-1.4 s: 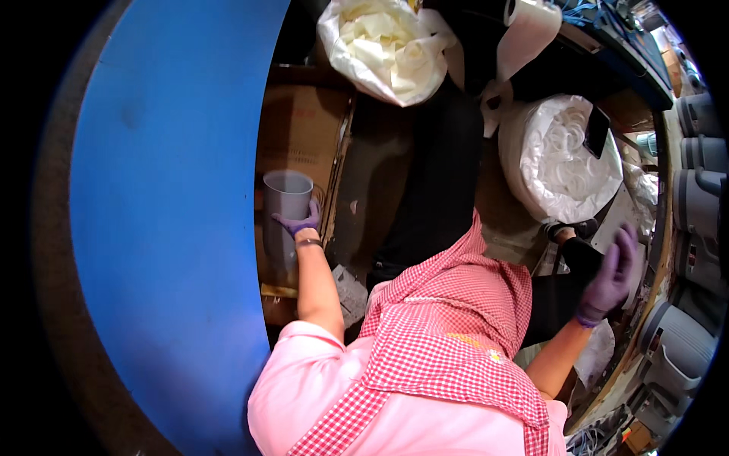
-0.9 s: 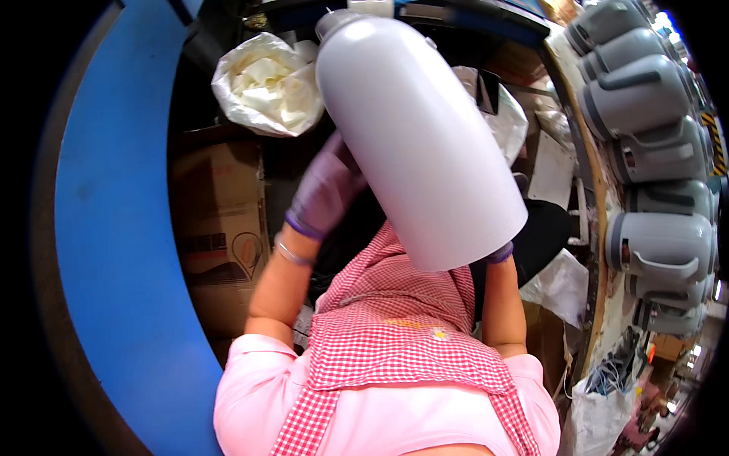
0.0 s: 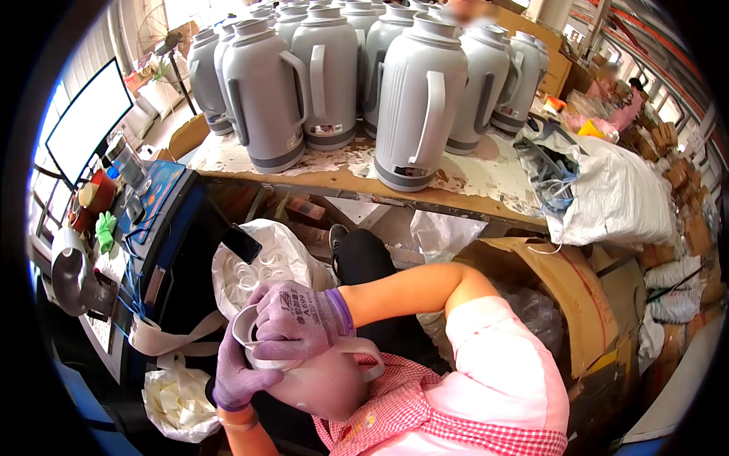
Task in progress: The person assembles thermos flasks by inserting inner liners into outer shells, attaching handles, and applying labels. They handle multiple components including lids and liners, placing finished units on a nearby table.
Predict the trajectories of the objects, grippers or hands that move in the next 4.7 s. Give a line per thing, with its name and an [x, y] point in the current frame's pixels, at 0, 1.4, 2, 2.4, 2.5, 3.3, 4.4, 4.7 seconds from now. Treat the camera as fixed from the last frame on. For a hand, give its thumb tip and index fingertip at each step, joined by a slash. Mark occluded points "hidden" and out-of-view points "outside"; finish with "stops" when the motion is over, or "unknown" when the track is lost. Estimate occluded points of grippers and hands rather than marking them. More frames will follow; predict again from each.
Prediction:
light grey thermos shell: [319, 376] [227, 390] [232, 356] [232, 371] [232, 372] [233, 339] [266, 353] [249, 342]
left hand: [278, 377]/[258, 308] [241, 409]/[198, 388] [268, 361]/[219, 347] [280, 362]/[229, 346] [280, 364]/[230, 347] [296, 400]/[248, 388] [294, 392]/[267, 383] [284, 400]/[261, 391]
right hand: [269, 357]/[279, 348] [275, 280]/[278, 274] [257, 361]/[237, 360] [278, 373]/[262, 366] [282, 372]/[268, 368] [194, 258]/[184, 243] [156, 342]/[151, 336] [224, 290]/[224, 284]

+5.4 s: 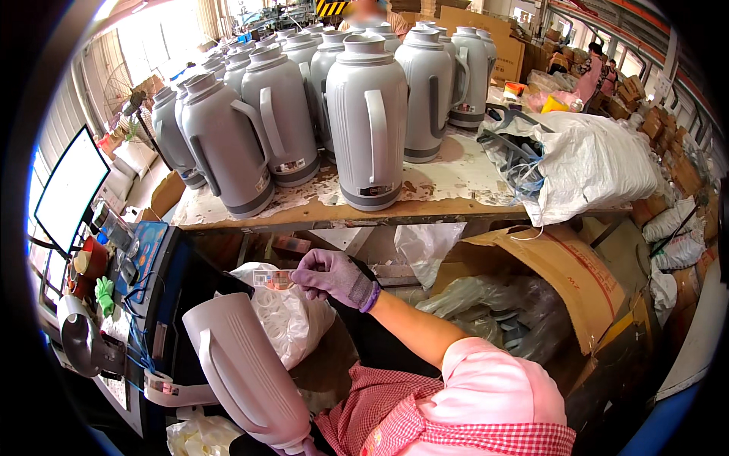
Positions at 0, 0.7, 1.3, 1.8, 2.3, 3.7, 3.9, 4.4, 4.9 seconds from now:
light grey thermos shell: [248, 370] [264, 375] [260, 379] [246, 387] [204, 378] [80, 340] stops
light grey thermos shell: [80, 336] [80, 336] [80, 336] [80, 336] [80, 336] outside [190, 436] [289, 415] [286, 403]
printed sticker label: [273, 278] [220, 315] [218, 315] [229, 314] hidden hidden hidden hidden hidden
left hand: [304, 428]/[268, 426] [323, 434]/[269, 445] [318, 437]/[268, 453] [308, 455]/outside outside/[159, 438] outside outside [217, 435]/[194, 394] [213, 418]/[186, 394]
right hand: [293, 274]/[300, 276] [239, 300]/[245, 302] [234, 305]/[248, 299] [227, 308]/[212, 286] [240, 299]/[222, 289] [90, 322]/[82, 294] [155, 379]/[140, 366] [333, 315]/[319, 293] [489, 184]/[501, 181]

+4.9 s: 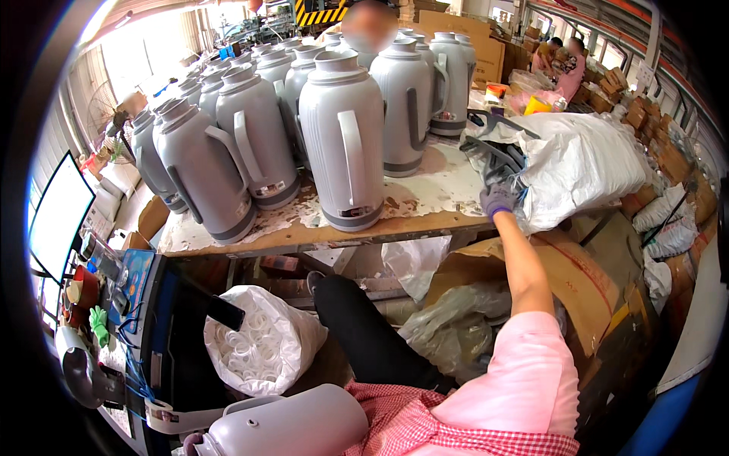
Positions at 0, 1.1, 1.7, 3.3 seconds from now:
light grey thermos shell: [285, 425] [294, 437] outside [267, 437]
dark grey U-shaped handle: hidden [210, 355] [225, 404] [257, 445]
left hand: [215, 444]/[186, 421] outside outside outside/[247, 450]
right hand: [477, 193]/[489, 188] [271, 355]/[254, 351] [258, 390]/[261, 407] [466, 315]/[467, 314]

